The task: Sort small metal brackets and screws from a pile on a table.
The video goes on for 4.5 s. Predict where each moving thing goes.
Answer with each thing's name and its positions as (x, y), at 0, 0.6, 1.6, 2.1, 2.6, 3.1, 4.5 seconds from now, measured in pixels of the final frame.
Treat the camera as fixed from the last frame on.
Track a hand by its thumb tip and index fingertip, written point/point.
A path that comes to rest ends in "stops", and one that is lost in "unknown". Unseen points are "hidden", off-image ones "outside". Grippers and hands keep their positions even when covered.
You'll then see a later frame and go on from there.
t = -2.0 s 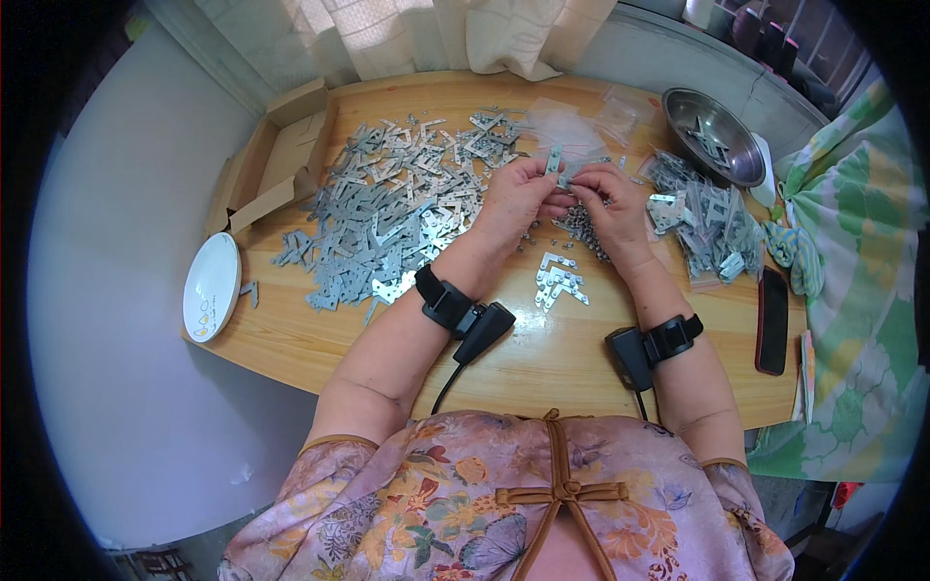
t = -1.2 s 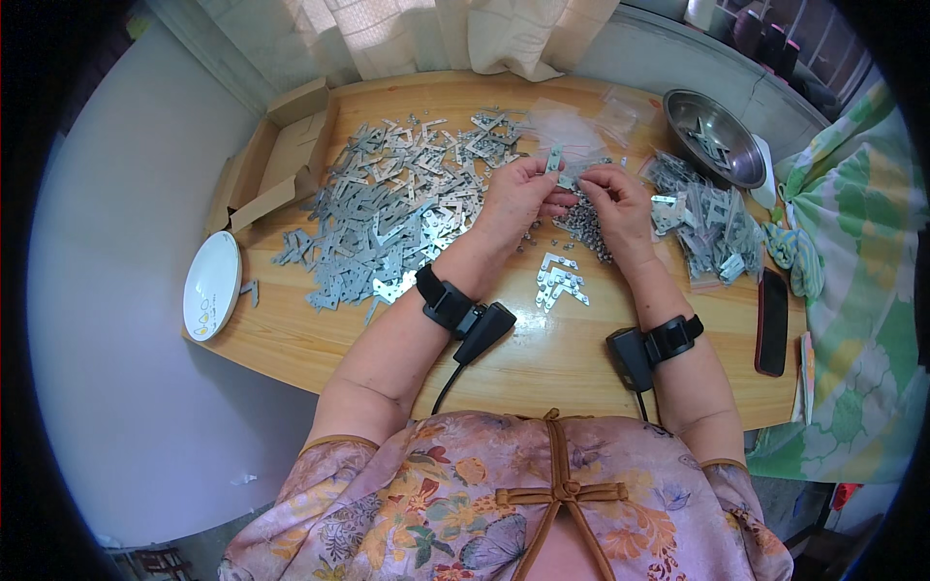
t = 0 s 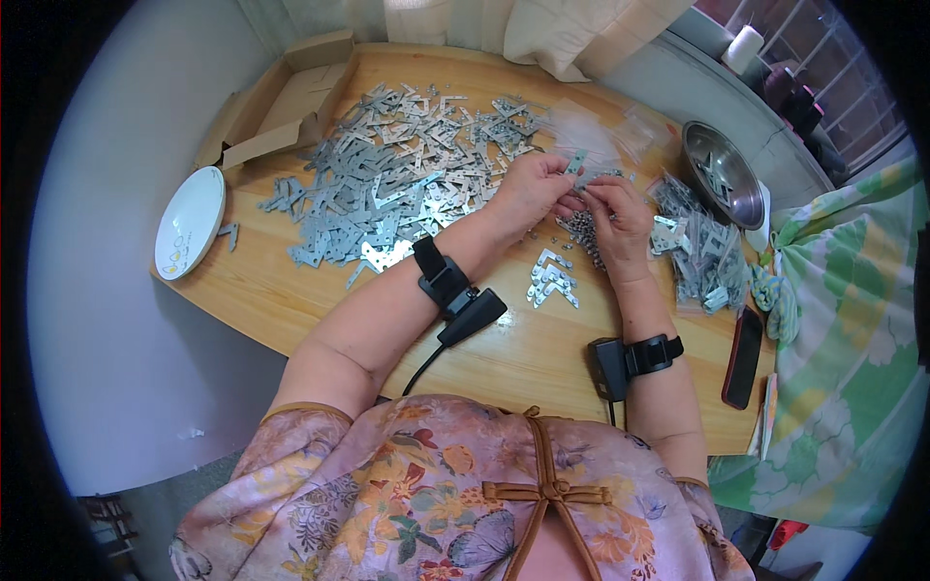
L-shaped metal bracket: (577, 171) (576, 172) (590, 171) (595, 173) (601, 177) (605, 181) (594, 178)
left hand: (576, 175)/(586, 175) (574, 170)/(584, 173) (591, 184)/(600, 177) (592, 187)/(602, 177) (597, 195)/(609, 180) (600, 196)/(613, 180) (584, 189)/(601, 176)
right hand: (590, 196)/(594, 191) (590, 193)/(593, 187) (605, 182)/(603, 170) (611, 182)/(609, 173) (613, 178)/(601, 177) (617, 179)/(600, 178) (601, 183)/(597, 190)

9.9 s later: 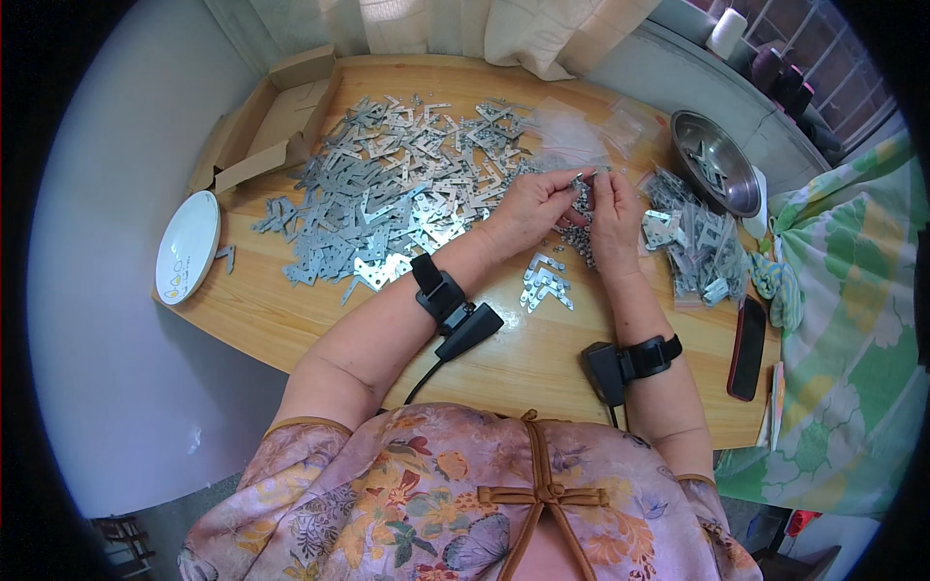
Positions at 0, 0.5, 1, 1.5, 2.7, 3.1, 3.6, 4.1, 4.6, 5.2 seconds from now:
L-shaped metal bracket: (587, 176) (582, 178) (578, 177) (575, 179) (567, 172) (545, 222) (543, 249) (541, 265) stops
left hand: (577, 191)/(593, 171) (578, 192)/(592, 174) (575, 190)/(589, 175) (576, 190)/(589, 175) (570, 189)/(580, 184) (546, 204)/(543, 214) (533, 253)/(526, 264) (533, 263)/(522, 271) (529, 255)/(517, 259) (447, 176)/(442, 166)
right hand: (596, 176)/(592, 184) (594, 175)/(589, 191) (593, 178)/(589, 187) (594, 178)/(588, 192) (585, 178)/(580, 191) (590, 179)/(580, 198) (579, 184)/(576, 195) stops

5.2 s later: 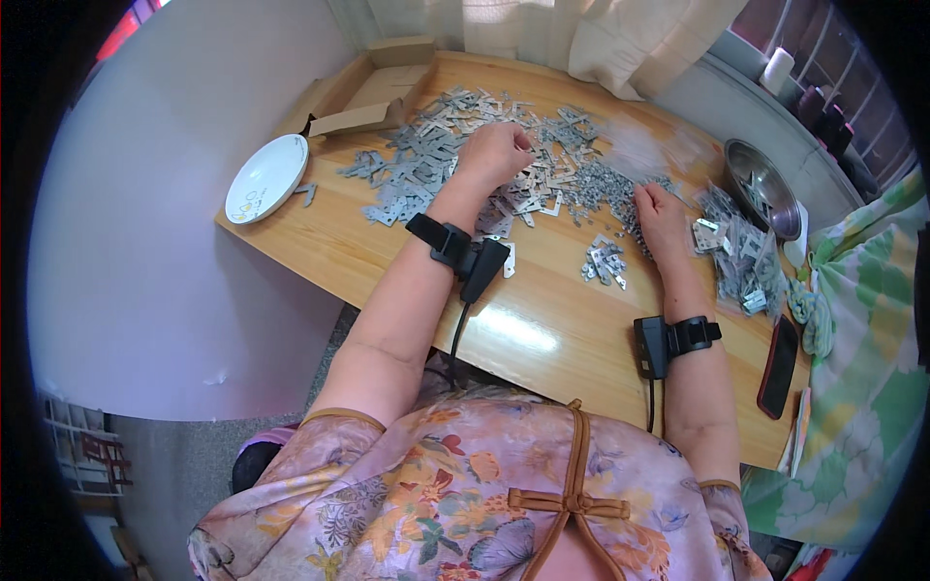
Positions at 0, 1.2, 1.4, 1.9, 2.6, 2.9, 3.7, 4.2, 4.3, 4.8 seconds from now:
L-shaped metal bracket: hidden hidden hidden hidden (510, 139) (561, 159) (591, 186) (591, 175) stops
left hand: (530, 158)/(526, 150) (464, 152)/(455, 129) (472, 144)/(474, 134) (494, 156)/(497, 135) (512, 146)/(507, 137) (570, 142)/(569, 138) (609, 173)/(610, 174) (600, 173)/(603, 173) stops
right hand: (639, 188)/(641, 199) (635, 188)/(640, 201) (635, 189)/(640, 200) (636, 188)/(640, 199) (635, 190)/(639, 200) (630, 197)/(636, 195) (627, 206)/(633, 206) (633, 196)/(636, 197) (633, 192)/(638, 192) (627, 199)/(630, 193)

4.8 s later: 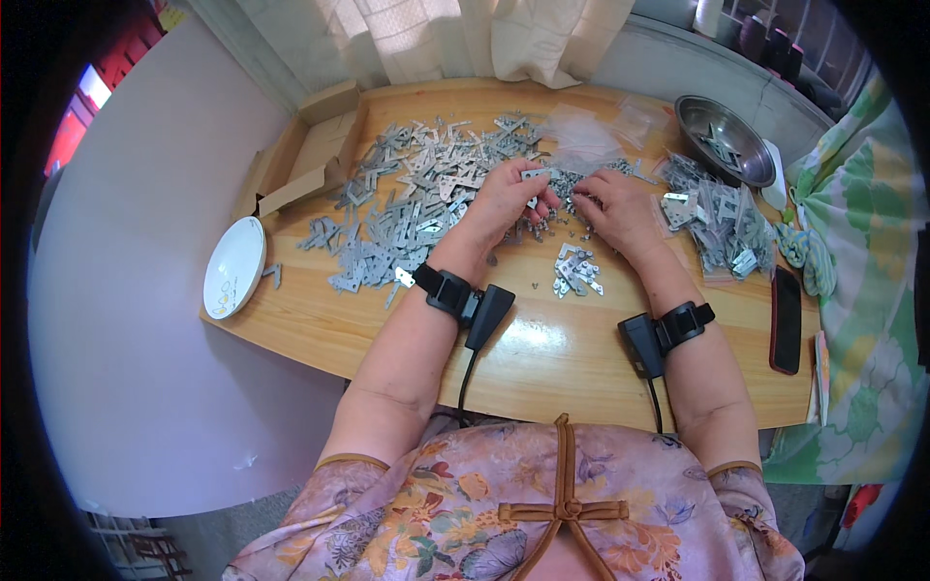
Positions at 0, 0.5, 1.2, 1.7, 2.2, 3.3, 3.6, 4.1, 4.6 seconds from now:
L-shaped metal bracket: (536, 179) (538, 181) (542, 181) (543, 182) (543, 185) (550, 192) stops
left hand: (547, 177)/(552, 178) (549, 178)/(555, 186) (549, 181)/(559, 186) (549, 182)/(559, 186) (552, 183)/(561, 189) (563, 189)/(574, 193) stops

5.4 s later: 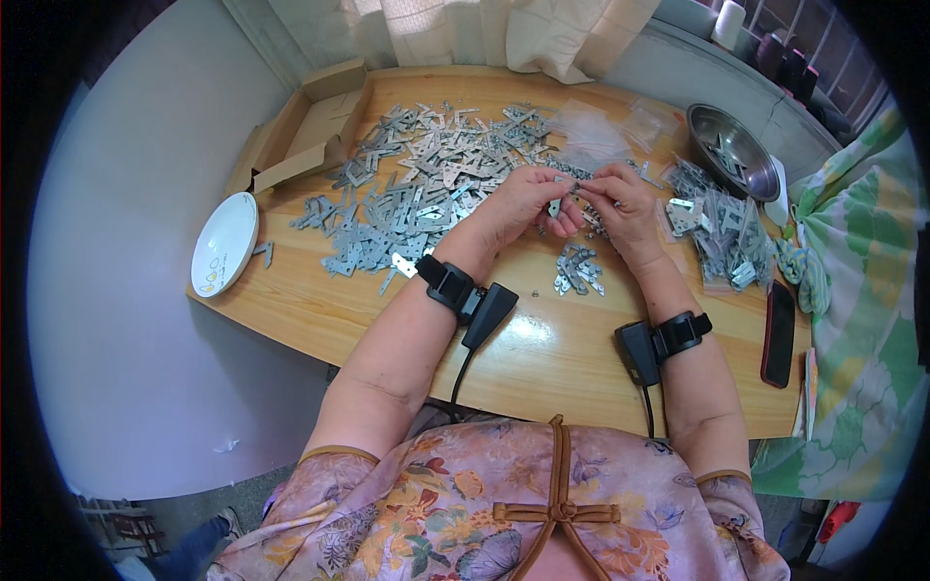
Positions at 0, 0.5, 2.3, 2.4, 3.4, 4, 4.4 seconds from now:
L-shaped metal bracket: (559, 189) (564, 188) (587, 183) (587, 183) (565, 169) (559, 174) (560, 180)
left hand: (571, 179)/(579, 196) (574, 186)/(586, 198) (592, 196)/(605, 171) (592, 195)/(605, 171) (568, 173)/(577, 176) (565, 177)/(568, 189) (565, 178)/(570, 191)
right hand: (584, 193)/(588, 183) (585, 191)/(586, 176) (602, 170)/(602, 185) (602, 171)/(600, 185) (596, 184)/(598, 186) (595, 204)/(600, 200) (599, 188)/(603, 186)

